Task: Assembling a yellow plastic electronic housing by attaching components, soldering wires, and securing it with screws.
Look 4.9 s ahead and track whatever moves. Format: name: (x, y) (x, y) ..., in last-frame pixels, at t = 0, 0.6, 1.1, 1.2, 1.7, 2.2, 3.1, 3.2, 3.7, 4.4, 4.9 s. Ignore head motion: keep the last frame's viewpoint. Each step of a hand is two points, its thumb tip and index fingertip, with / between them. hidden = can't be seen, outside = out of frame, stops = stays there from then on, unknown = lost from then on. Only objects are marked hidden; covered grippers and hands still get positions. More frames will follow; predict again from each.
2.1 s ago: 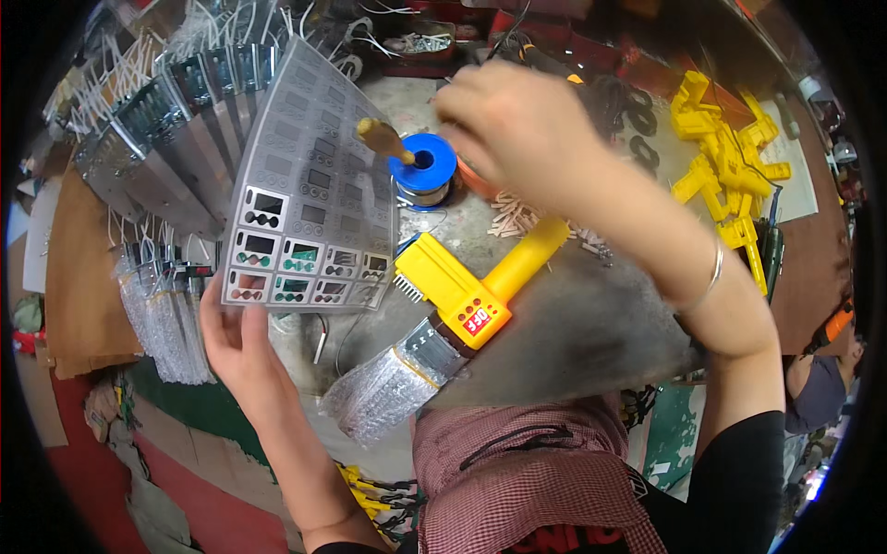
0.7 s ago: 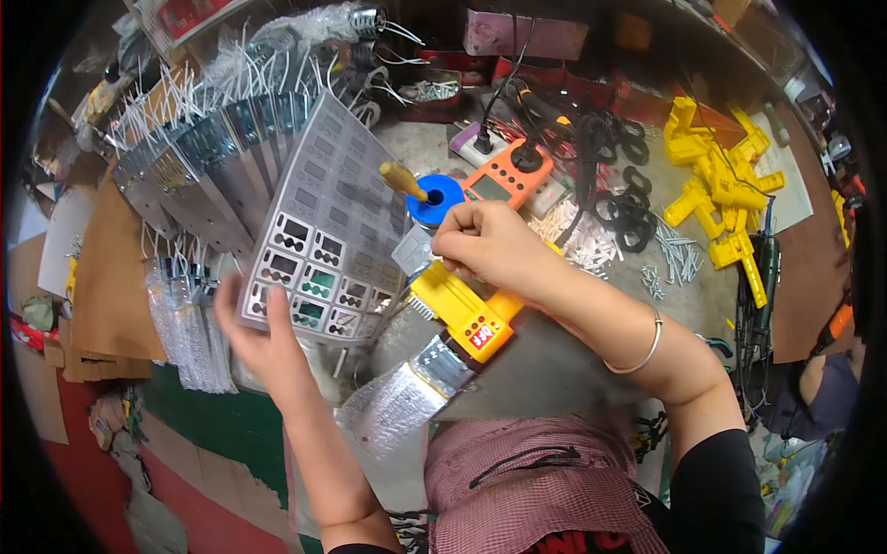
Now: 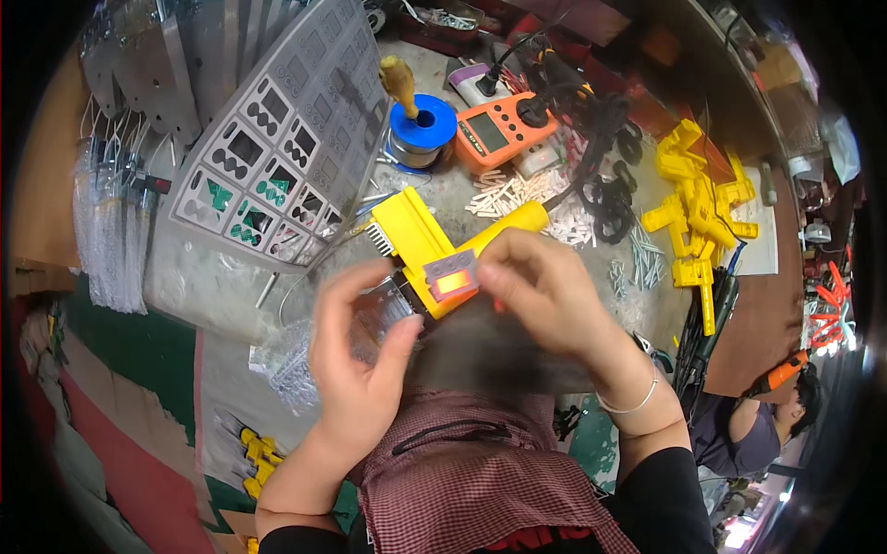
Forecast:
assembled yellow tool with lit display and wrapped plate: (423, 256) (423, 256) (423, 256) (423, 256) (423, 256) (423, 256) (423, 256) (423, 256) (434, 265) (450, 256) (450, 256)
left hand: (412, 313)/(390, 287) (414, 348)/(423, 327) (417, 350)/(432, 317) (423, 348)/(437, 311) (422, 342)/(441, 305) (419, 343)/(435, 306) (413, 335)/(422, 293) (412, 334)/(422, 291) (343, 383)/(335, 368) (279, 367)/(281, 359) (276, 371)/(273, 364)
right hand: (476, 270)/(482, 272) (466, 276)/(475, 284) (469, 280)/(480, 282) (468, 280)/(479, 280) (469, 281)/(481, 283) (464, 242)/(483, 229) (446, 273)/(469, 247) (448, 272)/(469, 246) (490, 238)/(493, 215) (299, 371)/(286, 347) (280, 366)/(275, 349)

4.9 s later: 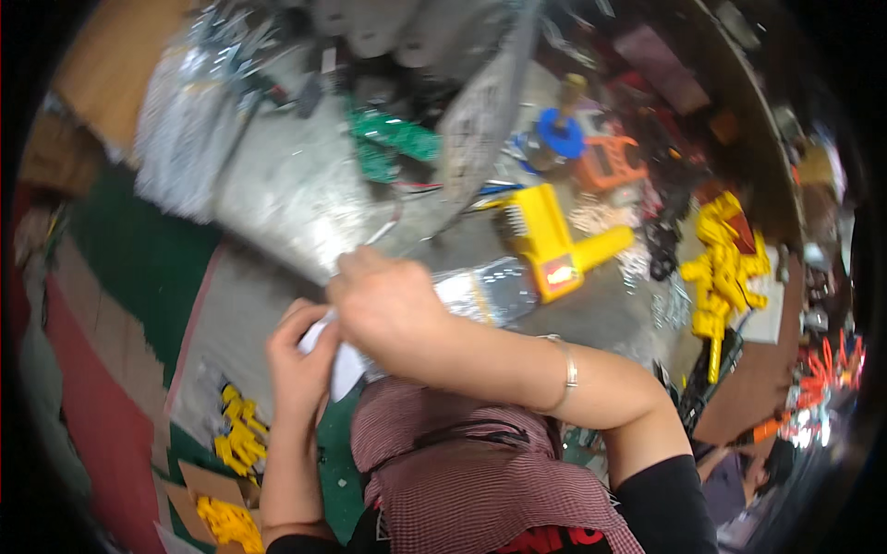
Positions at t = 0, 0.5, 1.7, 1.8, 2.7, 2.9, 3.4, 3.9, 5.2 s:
assembled yellow tool with lit display and wrapped plate: (547, 253) (547, 253) (521, 254) (520, 254) (518, 255) (514, 256) (547, 247) (433, 351) hidden
white sheet of green dot stickers: (337, 353) (343, 347) hidden hidden hidden hidden hidden (350, 325) (350, 325)
left hand: (338, 327)/(335, 318) (338, 327)/(335, 318) (464, 335)/(478, 271) (478, 336)/(502, 271) (479, 328)/(520, 273) (475, 327)/(518, 271) (580, 321)/(606, 272) (560, 418)/(589, 361) (201, 345)/(197, 330)
right hand: (349, 322)/(352, 302) (358, 310)/(361, 298) (542, 268)/(552, 253) (540, 270)/(550, 255) (623, 222)/(622, 206) (660, 176)/(664, 159) (663, 157)/(647, 129) (807, 205)/(770, 183) outside

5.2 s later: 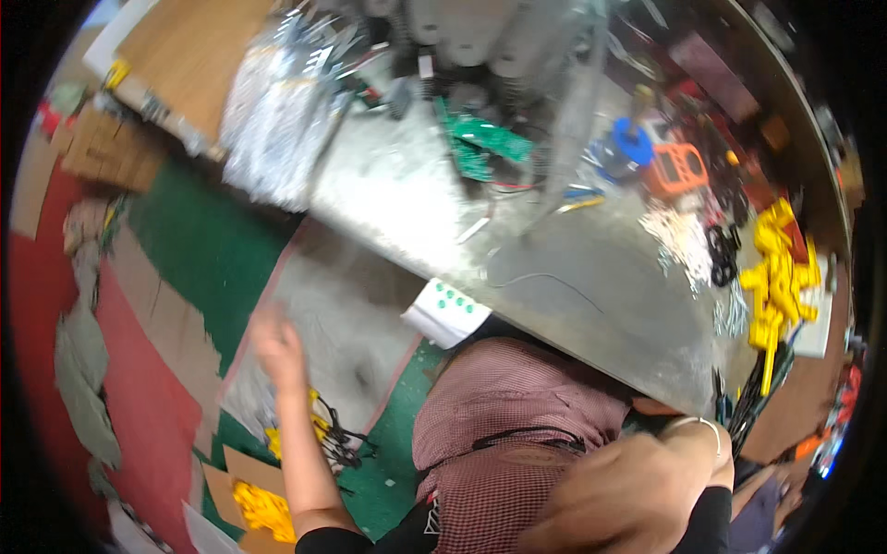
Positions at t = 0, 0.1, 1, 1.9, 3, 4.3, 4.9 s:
bubble-wrapped heating plate with white wires: hidden hidden (674, 338) (671, 338) (664, 331) (731, 357) (731, 357)
black plastic ring: hidden hidden hidden (731, 292) hidden (706, 352) (706, 352)
yellow plastic housing shell: hidden hidden (766, 348) (766, 348) (766, 348) (635, 332) (644, 302)
left hand: (281, 320)/(278, 304) (242, 232)/(240, 213) (584, 368)/(648, 316) (637, 388)/(674, 325) (638, 370)/(677, 330) (680, 369)/(660, 328) (702, 348)/(679, 298)
right hand: outside outside (655, 421)/(681, 376) (727, 295)/(735, 290) (721, 401)/(739, 389) (742, 343)/(744, 336) (732, 326)/(740, 314)

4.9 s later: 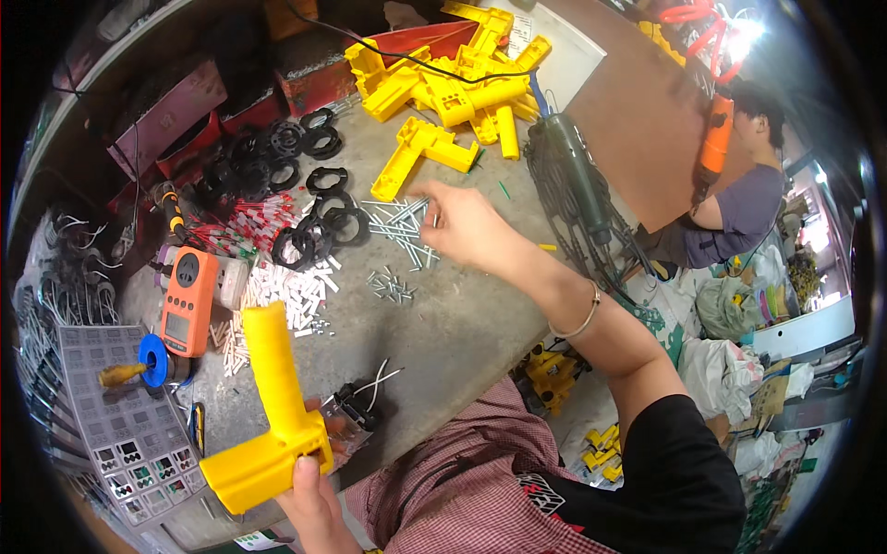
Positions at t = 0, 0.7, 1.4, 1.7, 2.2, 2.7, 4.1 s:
bubble-wrapped heating plate with white wires: (337, 427) (337, 427) (337, 427) (337, 427) (293, 454) (286, 449) (297, 445)
yellow plastic housing shell: (284, 436) (314, 399) (309, 404) (264, 389) (395, 356) (362, 369) (360, 385)
long silver screw: (435, 219) (346, 386) (318, 417) (273, 399) hidden hidden hidden
dark green electric screwdriver: (577, 169) (577, 169) (577, 169) (577, 169) (577, 169) (577, 169) (497, 262)
left hand: (314, 459)/(289, 404) (338, 439)/(306, 399) (334, 418)/(294, 397) (316, 422)/(264, 386) (400, 430)/(342, 376) (401, 435)/(364, 363) (396, 418)/(371, 358)
right hand: (429, 235)/(424, 210) (360, 378)/(350, 361) (324, 403)/(310, 365) (341, 403)/(299, 380) (440, 364)/(407, 340) (423, 378)/(406, 361) (550, 198)/(496, 204)

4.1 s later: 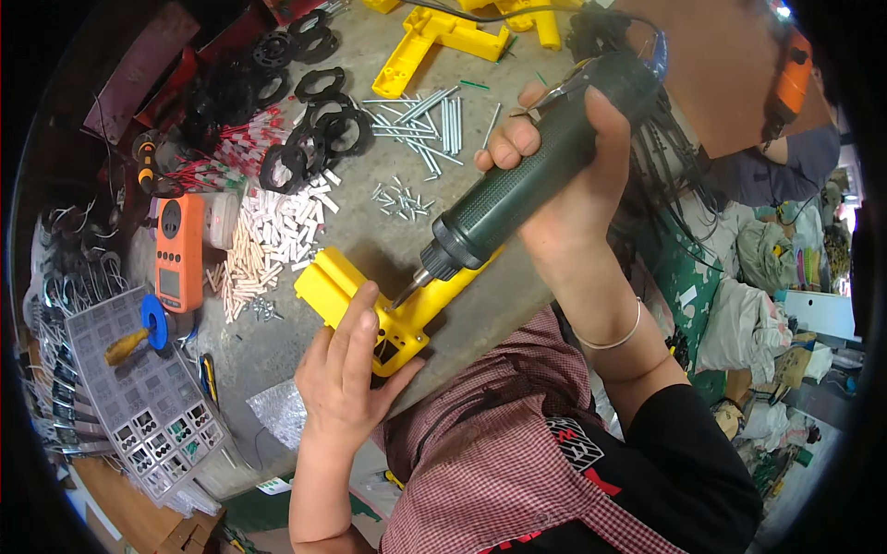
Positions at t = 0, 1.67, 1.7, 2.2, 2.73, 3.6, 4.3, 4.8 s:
bubble-wrapped heating plate with white wires: (291, 409) (290, 423) (290, 423) (286, 423) (285, 418) (283, 424) (293, 428) (284, 430)
black plastic ring: hidden (370, 379) (371, 379) (363, 381) (356, 386) (362, 387) (356, 383) (353, 380)
yellow plastic housing shell: (374, 316) (376, 326) (376, 326) (373, 329) (365, 328) (368, 335) (360, 332) (358, 330)
dark green electric screwdriver: (534, 173) (542, 177) (544, 177) (520, 196) (506, 199) (525, 193) (553, 192) (558, 231)
left hand: (411, 358)/(367, 302) (395, 399)/(342, 363) (396, 400)/(342, 364) (402, 393)/(340, 354) (392, 388)/(337, 356) (392, 406)/(344, 374) (406, 363)/(326, 337) (393, 398)/(323, 353)
right hand: (606, 94)/(531, 95) (575, 98)/(519, 117) (574, 97)/(519, 115) (570, 107)/(515, 123) (565, 115)/(506, 127) (559, 96)/(505, 120) (601, 110)/(537, 114) (615, 161)/(547, 157)

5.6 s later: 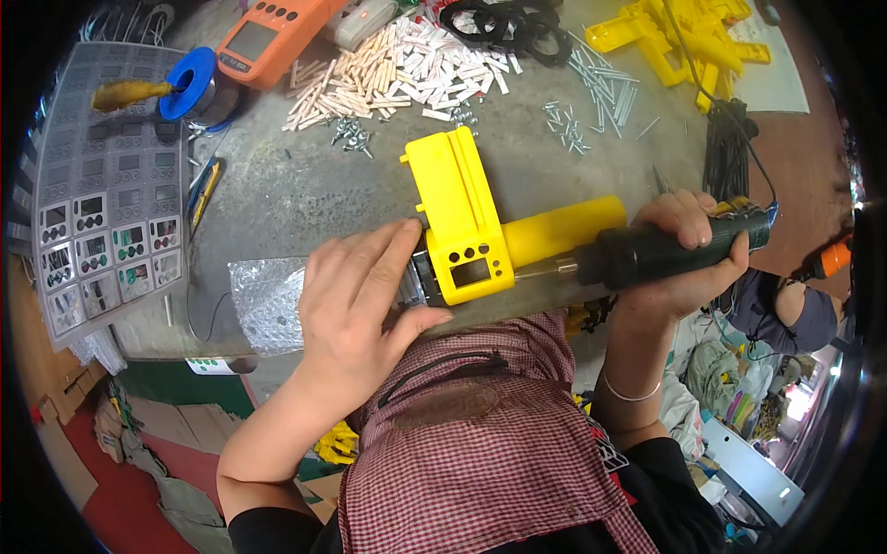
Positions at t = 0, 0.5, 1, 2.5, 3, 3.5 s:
bubble-wrapped heating plate with white wires: (291, 302) (293, 302) (288, 303) (285, 294) (283, 286) (283, 283)
black plastic ring: (428, 278) (429, 279) (429, 270) (398, 285) (378, 293) (371, 297)
yellow plastic housing shell: (468, 224) (467, 225) (470, 227) (438, 234) (414, 239) (408, 251)
dark green electric screwdriver: (668, 249) (668, 250) (672, 241) (666, 246) (665, 194) (665, 187)
left hand: (443, 320)/(413, 229) (446, 321)/(410, 227) (435, 323)/(405, 232) (420, 318)/(383, 244) (411, 323)/(365, 245) (405, 333)/(360, 257)
right hand: (746, 237)/(711, 208) (748, 242)/(716, 214) (742, 227)/(709, 195) (759, 247)/(724, 193) (730, 176)/(696, 140) (722, 180)/(677, 150)

